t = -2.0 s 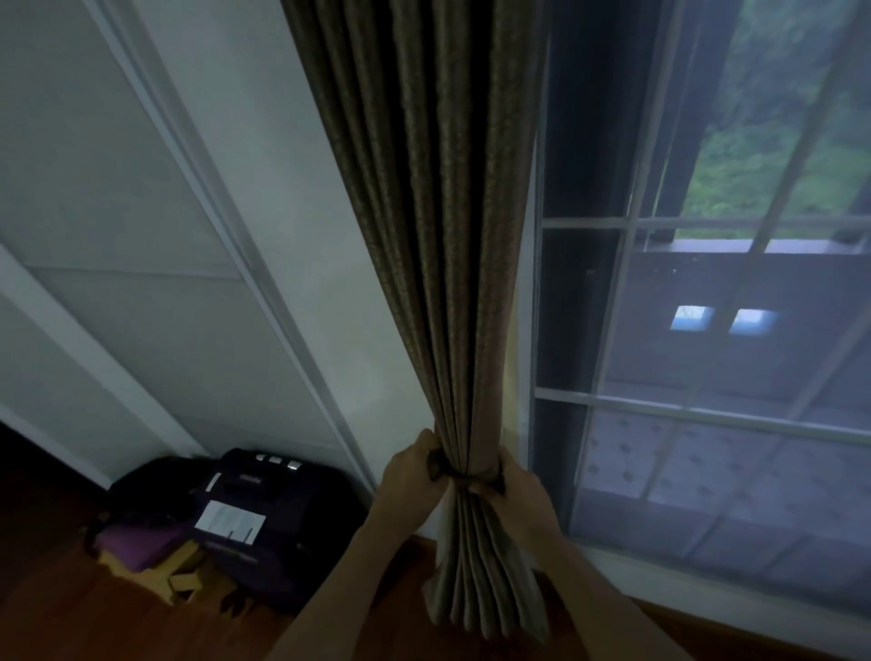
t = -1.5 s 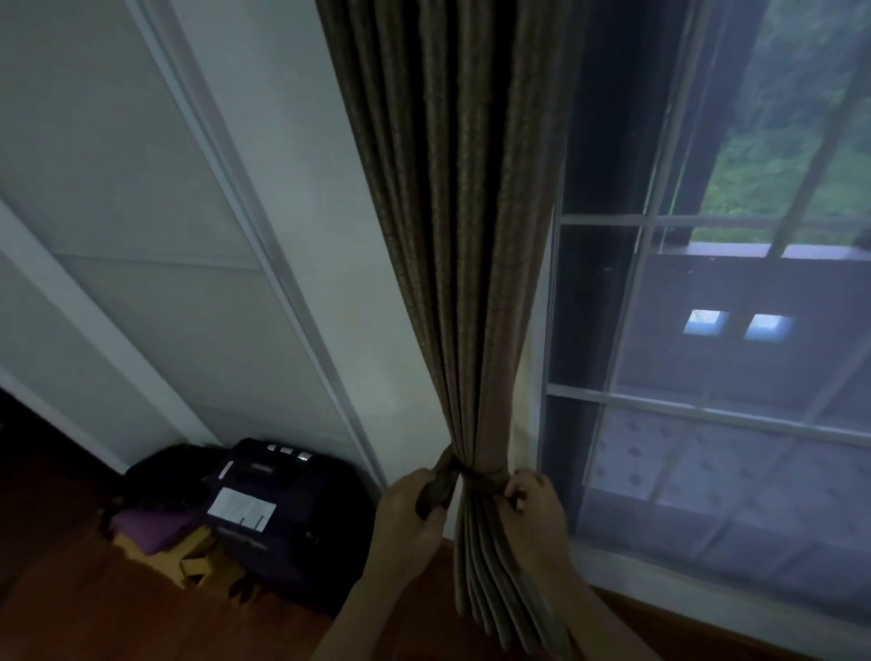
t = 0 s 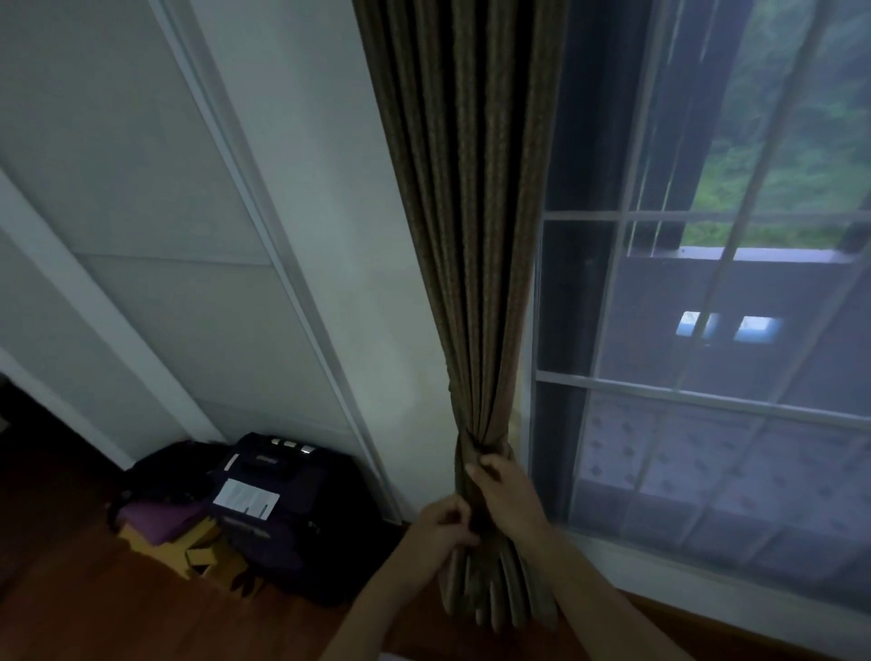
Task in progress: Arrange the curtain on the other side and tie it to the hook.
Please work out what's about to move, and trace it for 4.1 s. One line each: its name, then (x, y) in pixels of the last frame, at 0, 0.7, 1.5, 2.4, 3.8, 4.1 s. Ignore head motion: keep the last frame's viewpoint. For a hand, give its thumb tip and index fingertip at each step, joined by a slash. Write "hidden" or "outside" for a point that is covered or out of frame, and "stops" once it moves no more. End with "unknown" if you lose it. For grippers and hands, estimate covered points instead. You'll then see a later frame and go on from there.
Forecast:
olive-brown pleated curtain: (474, 293) (494, 305) (507, 302) (398, 277) (408, 277) (441, 285)
brown fabric tieback: (474, 470) (482, 463) (512, 450) (499, 451) (460, 417) (481, 416)
left hand: (480, 539)/(464, 532) (475, 407)/(480, 417) (475, 435)/(482, 443) (461, 427)/(455, 406) (439, 442)/(445, 418) (451, 449)/(469, 422)
right hand: (468, 463)/(465, 475) (491, 454)/(487, 463) (576, 510)/(579, 523) (551, 429)/(545, 425) (475, 415)/(477, 397) (485, 426)/(491, 412)

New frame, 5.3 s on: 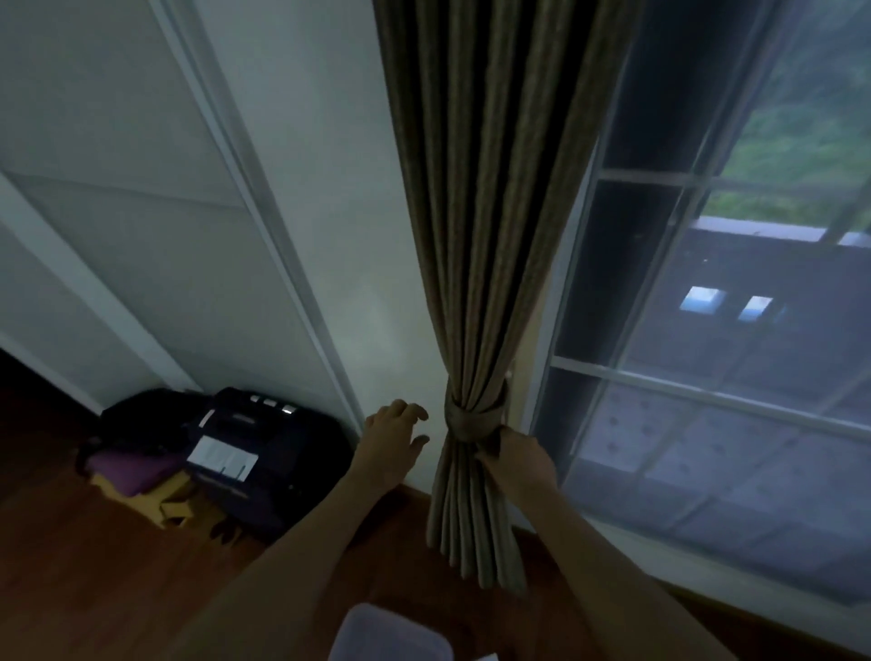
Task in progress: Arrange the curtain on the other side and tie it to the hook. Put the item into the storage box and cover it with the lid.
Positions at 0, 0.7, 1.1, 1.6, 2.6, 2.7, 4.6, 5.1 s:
olive-brown pleated curtain: (483, 266) (508, 307) (504, 323) (501, 319) (518, 334) (459, 589) stops
clear plastic lid: (391, 639) (391, 639) (391, 639) (391, 639) (391, 639) (391, 639) hidden outside
left hand: (425, 435)/(424, 416) (462, 441)/(458, 450) (459, 459)/(457, 468) (446, 417)/(445, 389) (439, 401)/(446, 372) (420, 426)/(421, 383) unknown
right hand: (479, 449)/(492, 447) (508, 453)/(508, 464) (510, 476)/(514, 486) (520, 425)/(526, 404) (513, 394)/(543, 359) (476, 419)/(527, 383) unknown

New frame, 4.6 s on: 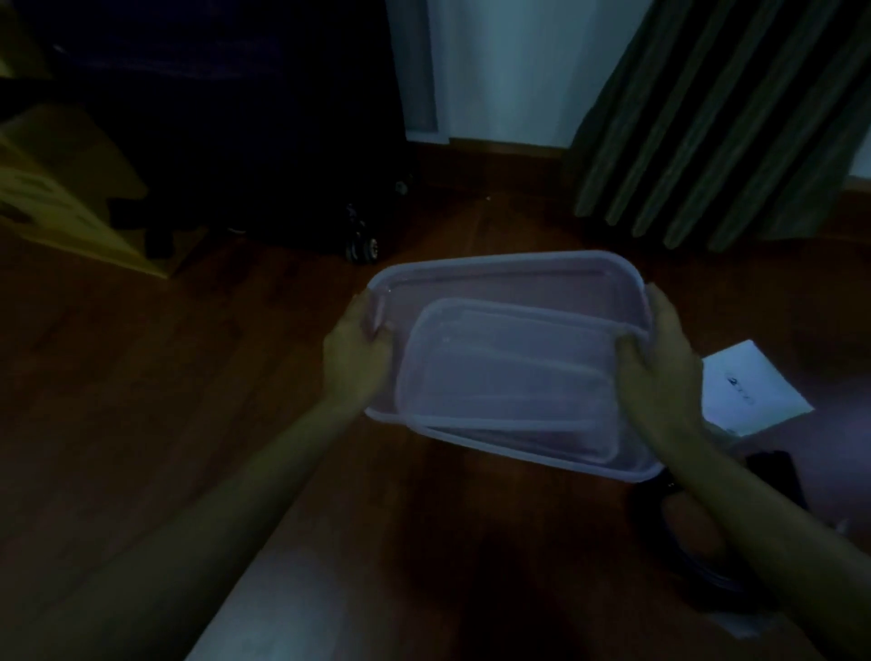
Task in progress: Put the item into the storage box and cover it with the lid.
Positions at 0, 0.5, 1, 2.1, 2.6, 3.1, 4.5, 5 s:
clear plastic lid: hidden (248, 416) (254, 453) (351, 402) stops
small white carton: (749, 391) hidden hidden (745, 387) (647, 310) (497, 370) (460, 356) (460, 356)
white plastic packet with dark item: hidden hidden hidden (746, 618) (746, 618) (746, 618) (770, 624) (857, 565)

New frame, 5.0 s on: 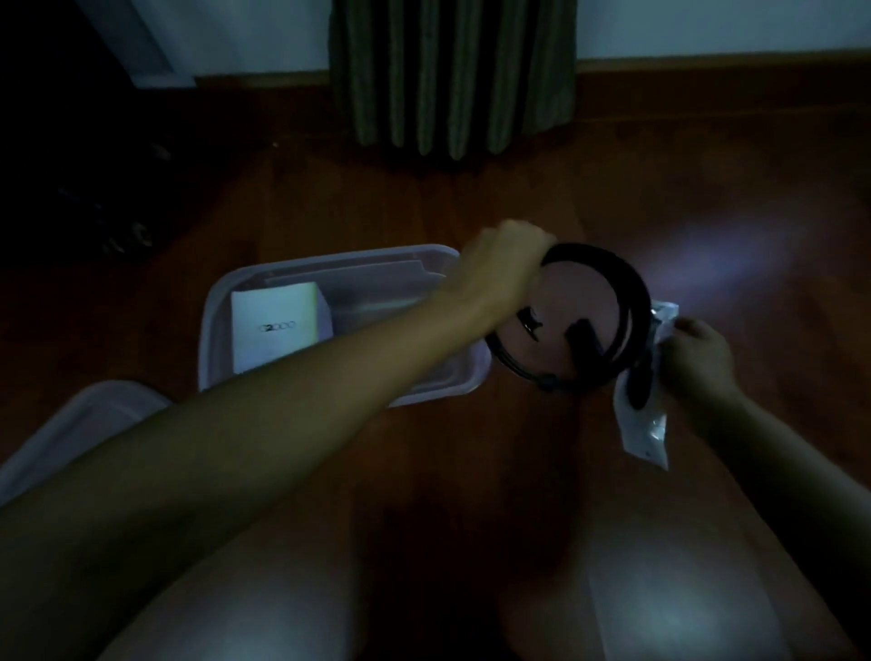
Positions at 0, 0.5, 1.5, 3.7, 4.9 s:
coiled black cable: hidden (384, 335) (341, 338) stops
white plastic packet with dark item: (645, 388) (539, 352) (439, 315) (355, 331) (355, 331)
small black object: (565, 346) (565, 346) (565, 346) (479, 279) (388, 344)
right hand: (662, 338)/(642, 331) (537, 322)/(528, 311) (464, 278)/(463, 300) (493, 294)/(497, 242) (390, 347)/(395, 317)

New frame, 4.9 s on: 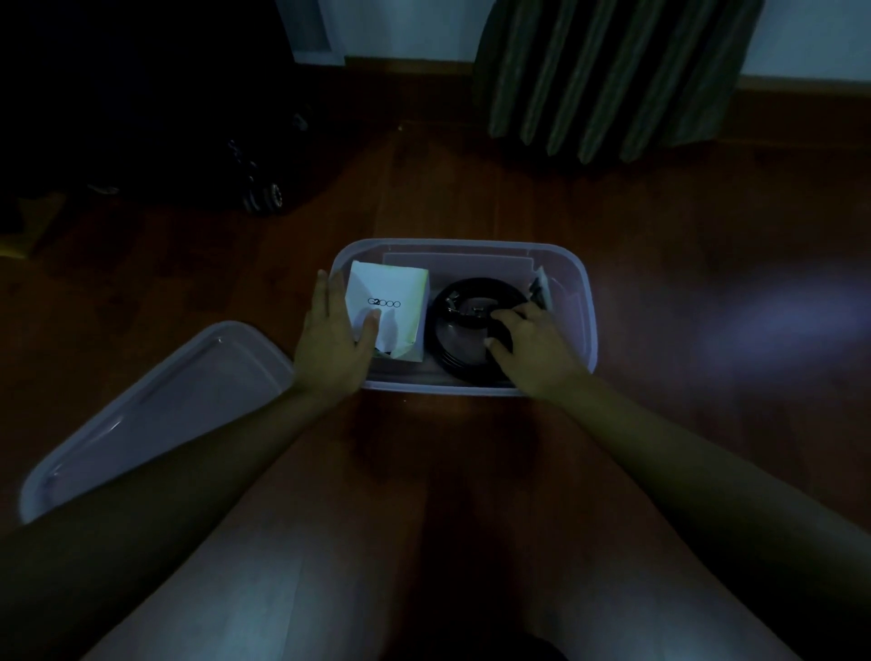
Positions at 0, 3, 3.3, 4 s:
clear plastic lid: (163, 416) hidden (398, 206) (387, 138)
clear plastic storage box: (460, 318) hidden (401, 229) (392, 163)

